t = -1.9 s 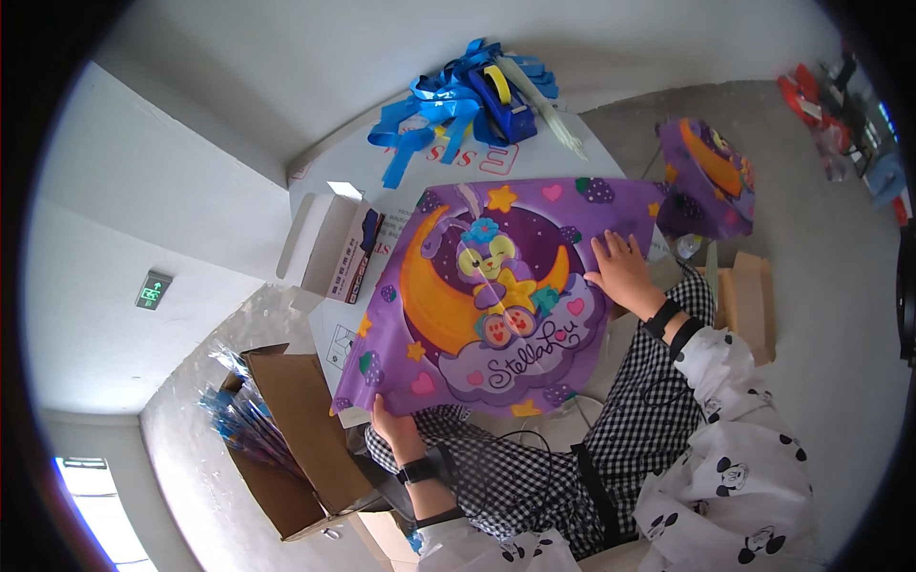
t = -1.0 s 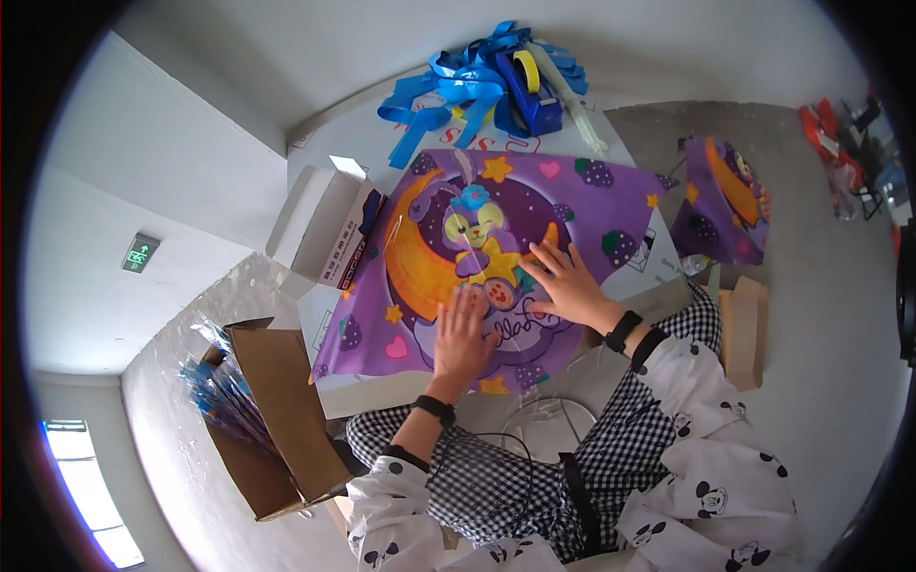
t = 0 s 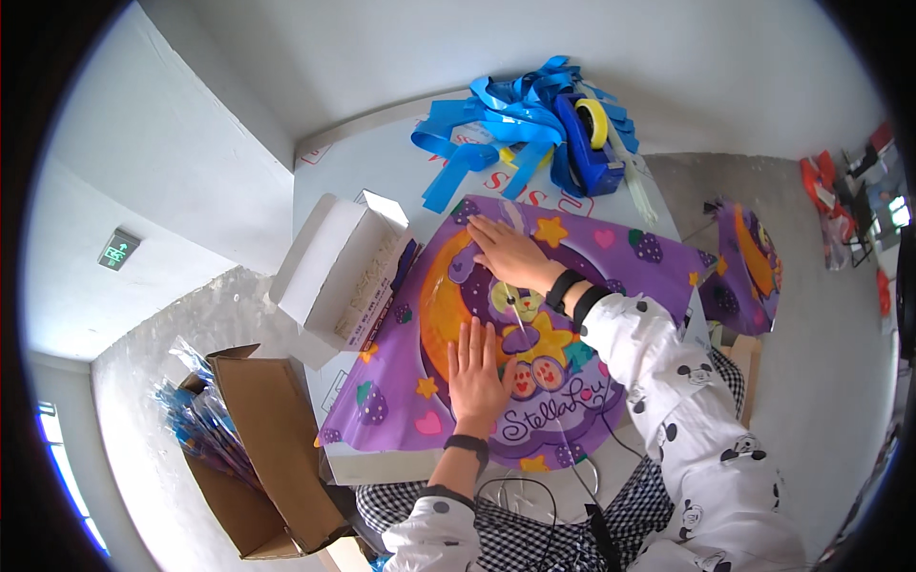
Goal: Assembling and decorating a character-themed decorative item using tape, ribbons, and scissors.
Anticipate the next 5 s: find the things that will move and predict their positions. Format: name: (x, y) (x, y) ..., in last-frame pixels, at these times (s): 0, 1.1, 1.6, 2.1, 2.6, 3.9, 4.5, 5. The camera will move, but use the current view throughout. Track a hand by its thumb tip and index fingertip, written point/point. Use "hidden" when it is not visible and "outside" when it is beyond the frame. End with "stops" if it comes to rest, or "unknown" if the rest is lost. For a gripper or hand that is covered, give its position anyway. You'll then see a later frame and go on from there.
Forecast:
purple StellaLou kite: (518, 329) (522, 329) (527, 350) stops
blue ribbon strip: hidden (578, 123) (638, 489) (583, 529) (614, 512) (629, 525) (636, 547) (636, 541)
blue ribbon strip: hidden (600, 130) (656, 499) (602, 539) (620, 511) (663, 510) (670, 535) (664, 538)
left hand: (512, 357)/(487, 325) (510, 357)/(488, 330) (618, 561)/(625, 545) (574, 524)/(578, 514) (606, 538)/(602, 531) (610, 544)/(605, 545) (624, 554)/(622, 547) (622, 560)/(628, 557)
right hand: (477, 256)/(474, 227) (607, 115)/(606, 118) (655, 515)/(680, 512) (612, 560)/(626, 540) (613, 530)/(613, 511) (647, 532)/(643, 518) (644, 553)/(646, 531) (641, 565)/(642, 545)

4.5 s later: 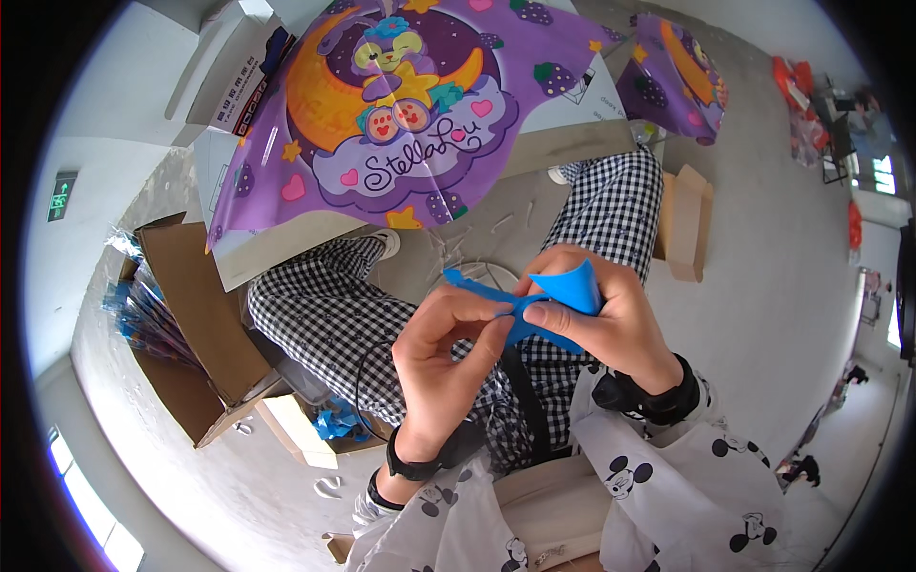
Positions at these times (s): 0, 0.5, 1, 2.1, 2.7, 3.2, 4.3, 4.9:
purple StellaLou kite: (392, 103) (392, 103) (392, 103) (392, 103) (391, 84) stops
blue ribbon strip: (515, 309) (516, 301) (492, 291) (498, 253) (484, 211) (476, 245) (472, 190) (464, 191)
blue ribbon strip: (567, 289) (561, 300) (553, 285) (533, 249) (520, 205) (513, 227) (502, 192) (489, 212)
left hand: (504, 326)/(498, 312) (497, 331)/(512, 334) (495, 324)/(494, 308) (477, 246)/(470, 240) (440, 181)/(430, 147) (470, 243)/(468, 195) (444, 216)/(436, 192) (448, 236)/(461, 192)
right hand: (524, 314)/(525, 277) (525, 341)/(532, 314) (514, 315)/(524, 296) (511, 268)/(512, 267) (502, 218)/(509, 218) (495, 250)/(490, 238) (481, 198)/(489, 200) (473, 214)/(479, 198)

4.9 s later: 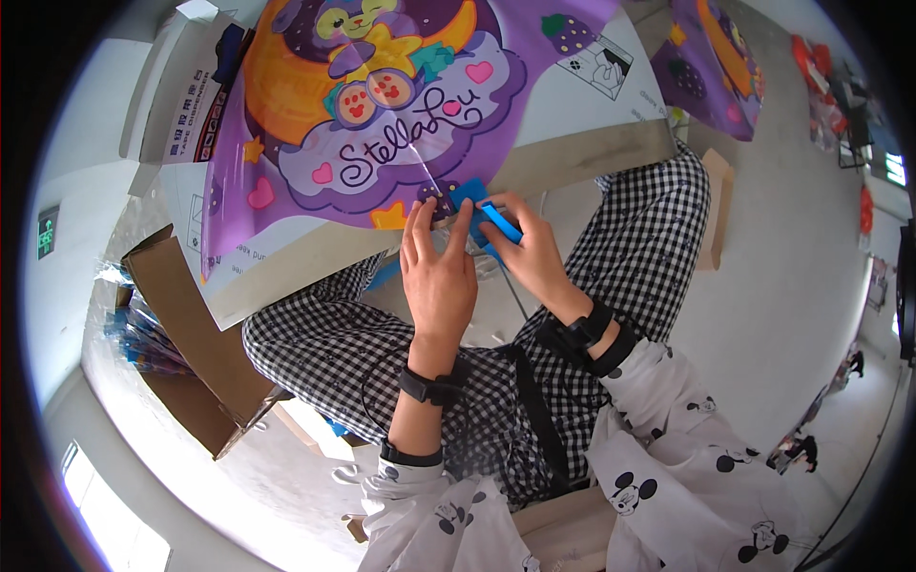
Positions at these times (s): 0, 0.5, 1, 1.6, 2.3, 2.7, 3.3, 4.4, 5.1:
purple StellaLou kite: (369, 86) (368, 89) (367, 85) (365, 67) (363, 59) (363, 61) (364, 64) (363, 92) (364, 90)
blue ribbon strip: (501, 223) (498, 224) (497, 224) (803, 151) (543, 3) outside outside (514, 83) (514, 84)

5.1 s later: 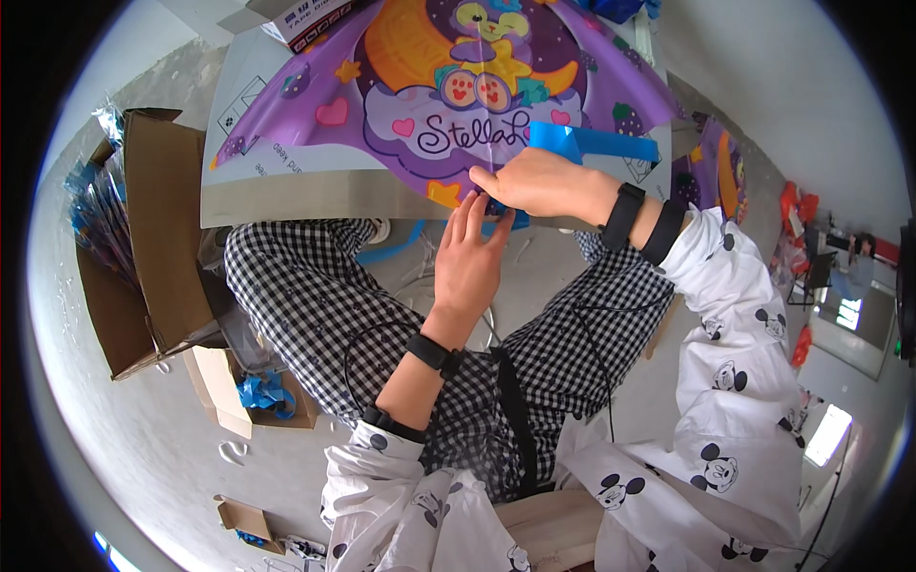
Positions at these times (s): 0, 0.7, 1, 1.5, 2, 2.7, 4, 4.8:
blue ribbon strip: (587, 142) (598, 144) (599, 144) (619, 189) (512, 336) (511, 349) (494, 295) (470, 218)
left hand: (489, 244)/(508, 213) (488, 244)/(509, 212) (484, 247)/(512, 211) (490, 254)/(511, 219) (500, 370)/(498, 345) (507, 386)/(507, 336) (446, 288)/(442, 265) (462, 225)/(464, 236)
right hand: (501, 193)/(486, 174) (507, 172)/(494, 137) (504, 187)/(527, 149) (583, 218)/(584, 219) (519, 356)/(520, 345) (528, 384)/(539, 373) (518, 309)/(520, 300) (497, 262)/(487, 227)

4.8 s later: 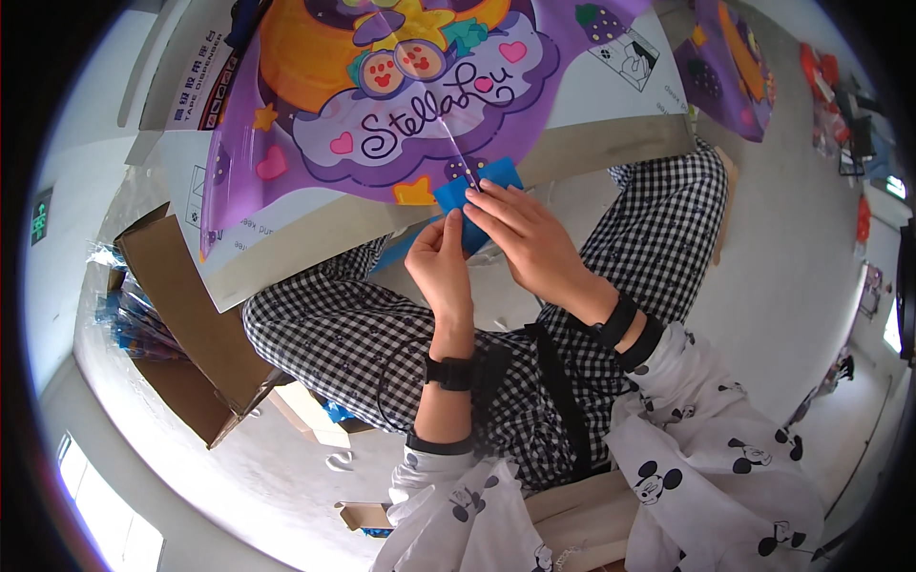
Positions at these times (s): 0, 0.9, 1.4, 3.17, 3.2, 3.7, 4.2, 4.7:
left hand: (452, 210)/(461, 217) (446, 208)/(458, 216) (442, 210)/(455, 216) (450, 258)/(451, 204) (450, 258)/(451, 204) (449, 259)/(450, 204) (456, 251)/(451, 205) (456, 251)/(451, 205)

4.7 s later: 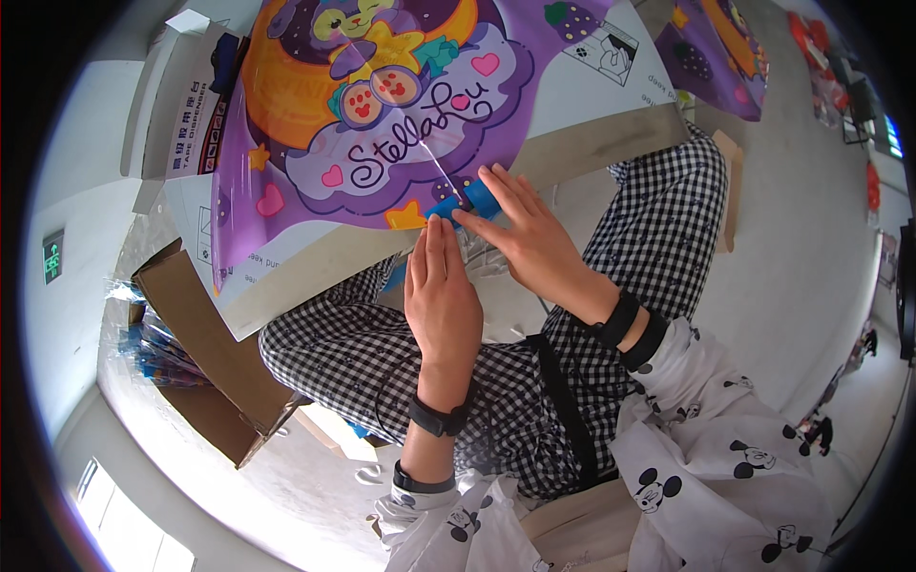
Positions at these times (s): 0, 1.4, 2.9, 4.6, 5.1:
left hand: (452, 269)/(443, 224) (458, 265)/(443, 222) (466, 263)/(452, 221) (468, 267)/(453, 224) (469, 254)/(450, 216)
right hand: (502, 234)/(464, 211) (506, 232)/(465, 210) outside outside (457, 180)/(407, 188)

